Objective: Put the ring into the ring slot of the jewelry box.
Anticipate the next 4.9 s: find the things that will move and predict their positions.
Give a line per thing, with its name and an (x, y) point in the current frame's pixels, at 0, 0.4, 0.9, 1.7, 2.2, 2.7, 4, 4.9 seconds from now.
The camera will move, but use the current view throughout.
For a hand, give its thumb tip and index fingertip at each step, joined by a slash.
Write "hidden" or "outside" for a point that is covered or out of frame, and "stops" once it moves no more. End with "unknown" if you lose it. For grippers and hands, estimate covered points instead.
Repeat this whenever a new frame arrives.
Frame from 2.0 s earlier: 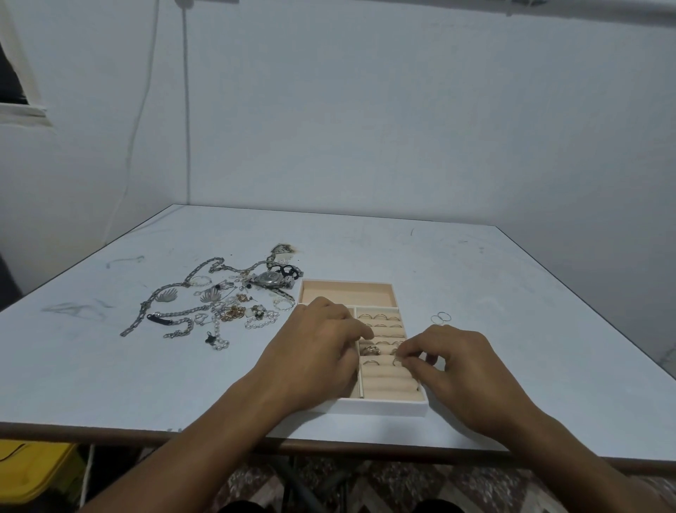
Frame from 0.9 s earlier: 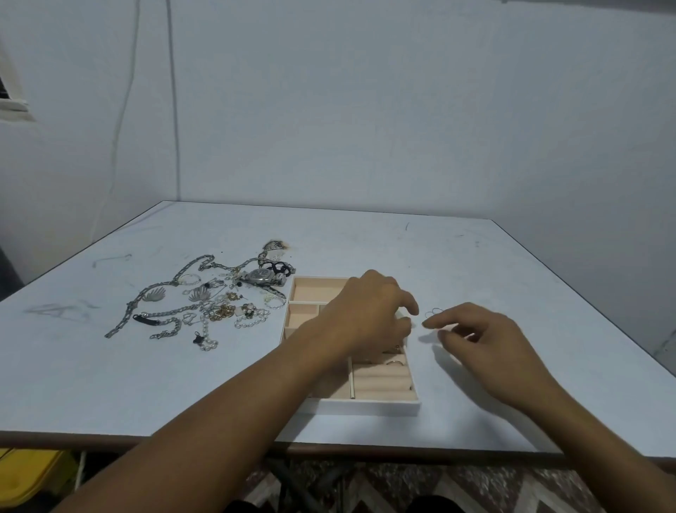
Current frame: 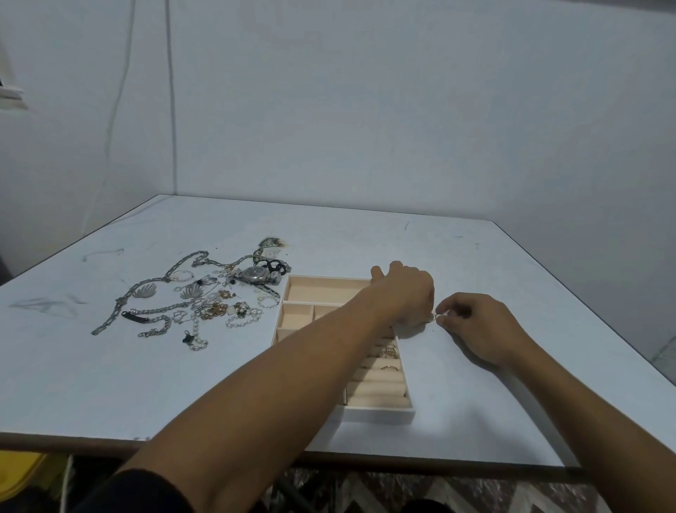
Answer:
thin metal ring: (437, 315) (438, 320) (444, 320) (455, 324) (402, 345) (391, 362) (390, 364) (384, 378)
thin metal ring: (431, 319) (432, 319) (434, 319) (426, 312) (379, 343) (364, 372) hidden (356, 379)
left hand: (433, 311)/(426, 305) (433, 315)/(425, 305) (434, 313)/(433, 310) (428, 309)/(420, 304) (378, 337)/(381, 333) (372, 365)/(371, 362) (362, 376)/(371, 377) (348, 376)/(356, 376)
right hand: (439, 316)/(437, 317) (439, 317)/(447, 321) (446, 318)/(455, 320) (459, 322)/(458, 325) (415, 341)/(404, 342) (405, 357)/(393, 359) (401, 357)/(390, 361) (392, 372)/(380, 382)

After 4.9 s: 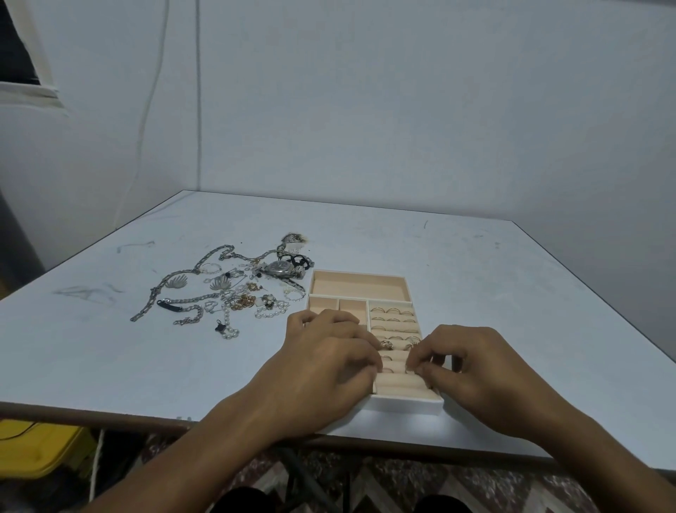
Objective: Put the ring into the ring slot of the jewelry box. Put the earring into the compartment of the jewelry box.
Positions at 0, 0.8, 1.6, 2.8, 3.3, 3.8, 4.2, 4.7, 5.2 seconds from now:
pearl hoop earring: (210, 269) (210, 269) hidden hidden (303, 262) (318, 287) (323, 296) (339, 300) (351, 315)
pearl hoop earring: (294, 293) (294, 293) hidden (299, 266) (349, 294) (344, 314) (345, 316) (354, 317) (354, 317)
left hand: (379, 366)/(385, 367) (359, 362)/(361, 359) (205, 251)/(216, 245) (193, 247)/(192, 261) (296, 249)/(302, 255) (313, 268)/(320, 270) (323, 279)/(329, 284) (337, 282)/(344, 285) (347, 296)/(359, 302)
right hand: (419, 364)/(408, 373) (422, 356)/(395, 364) (294, 285)/(284, 282) (296, 258)/(290, 255) (347, 286)/(341, 282) (345, 308)/(338, 308) (342, 309)/(337, 313) (363, 290)/(356, 294) (381, 295)/(373, 299)

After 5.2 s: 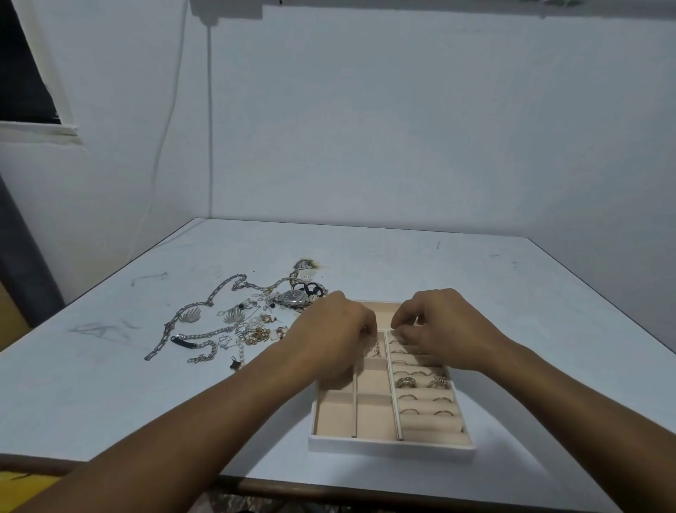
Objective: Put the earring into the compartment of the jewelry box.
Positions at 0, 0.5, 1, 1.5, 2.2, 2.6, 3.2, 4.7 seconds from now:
ribbed silver shell earring: (189, 315) (189, 315) (189, 315) (185, 316) (197, 304) (234, 301) (341, 342) (334, 348)
ribbed silver shell earring: (233, 315) (233, 315) (233, 315) (224, 315) (231, 303) (261, 294) (360, 321) (339, 349)
left hand: (365, 329)/(378, 334) (364, 317)/(371, 309) (193, 303)/(200, 299) (194, 315)/(188, 316) (201, 297)/(197, 304) (235, 297)/(233, 305) (347, 341)/(339, 342) (213, 313)/(222, 305)
right hand: (400, 327)/(392, 331) (388, 324)/(380, 323) (249, 313)/(254, 303) (224, 315)/(231, 315) (239, 299)/(237, 308) (260, 291)/(268, 296) (368, 323)/(362, 320) (336, 336)/(323, 341)

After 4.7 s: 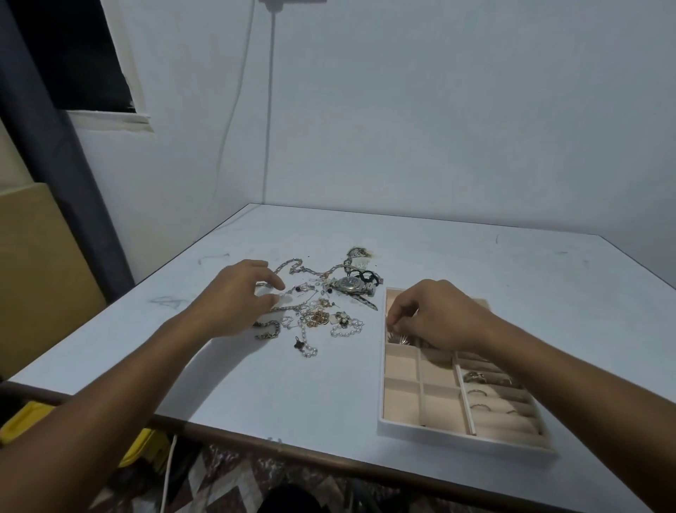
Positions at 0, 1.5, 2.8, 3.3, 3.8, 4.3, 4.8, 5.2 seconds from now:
small silver earring: (288, 322) (291, 322) (335, 295) (400, 356) (406, 371) (397, 371) stops
small silver earring: hidden (315, 309) (365, 280) (420, 316) (424, 323) (413, 341) (403, 369) (395, 372)
left hand: (277, 294)/(285, 287) (291, 319)/(294, 313) (337, 294)/(337, 296) (403, 344)/(402, 349) (407, 357)/(412, 356) (357, 325)/(363, 321) (290, 302)/(299, 308) (282, 287)/(289, 289)
right hand: (398, 325)/(386, 328) (321, 303)/(327, 304) (369, 276)/(370, 283) (424, 311)/(421, 316) (429, 319)/(426, 325) (418, 334)/(414, 342) (404, 359)/(396, 368) (403, 358)/(396, 370)

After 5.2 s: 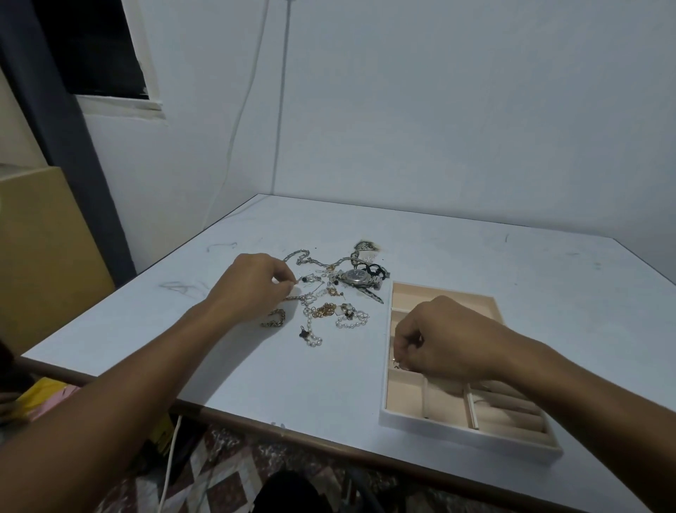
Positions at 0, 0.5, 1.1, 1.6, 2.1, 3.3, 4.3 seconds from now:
silver drop earring: (307, 299) (307, 299) (307, 299) (308, 301) (309, 301) (343, 266) (404, 299)
left hand: (289, 277)/(296, 279) (284, 267)/(294, 271) (297, 269)/(306, 270) (298, 268)/(307, 268) (306, 275)/(315, 274) (310, 278)/(310, 278) (329, 286)/(329, 285)
right hand: (408, 351)/(400, 363) (341, 290)/(332, 291) (319, 284)/(317, 295) (309, 298)/(316, 296) (310, 299)/(314, 294) (337, 263)/(348, 266) (410, 295)/(406, 295)

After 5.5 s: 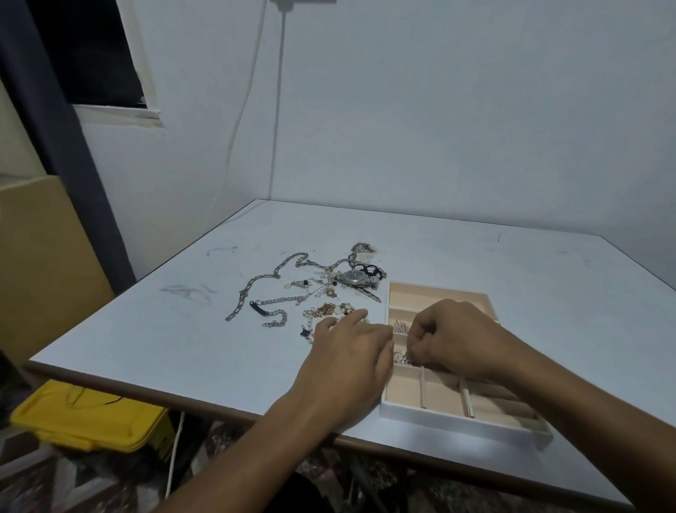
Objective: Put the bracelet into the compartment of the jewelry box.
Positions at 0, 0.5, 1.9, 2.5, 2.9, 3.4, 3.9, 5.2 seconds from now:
thin bracelet with rose-gold charms: (331, 292) (331, 292) (307, 264) (319, 238) (338, 231) (380, 246) (420, 279) (439, 335)
left hand: (386, 336)/(385, 351) (322, 317)/(319, 332) (269, 215)/(298, 238) (293, 206)/(327, 232) (310, 193)/(349, 223) (359, 199)/(402, 232) (416, 236)/(450, 277) (442, 270)/(460, 327)
right hand: (413, 354)/(413, 356) (338, 301)/(331, 298) (302, 240)/(298, 244) (319, 207)/(315, 207) (339, 197)/(334, 197) (390, 214)/(381, 213) (430, 248)/(421, 246) (451, 325)/(459, 326)

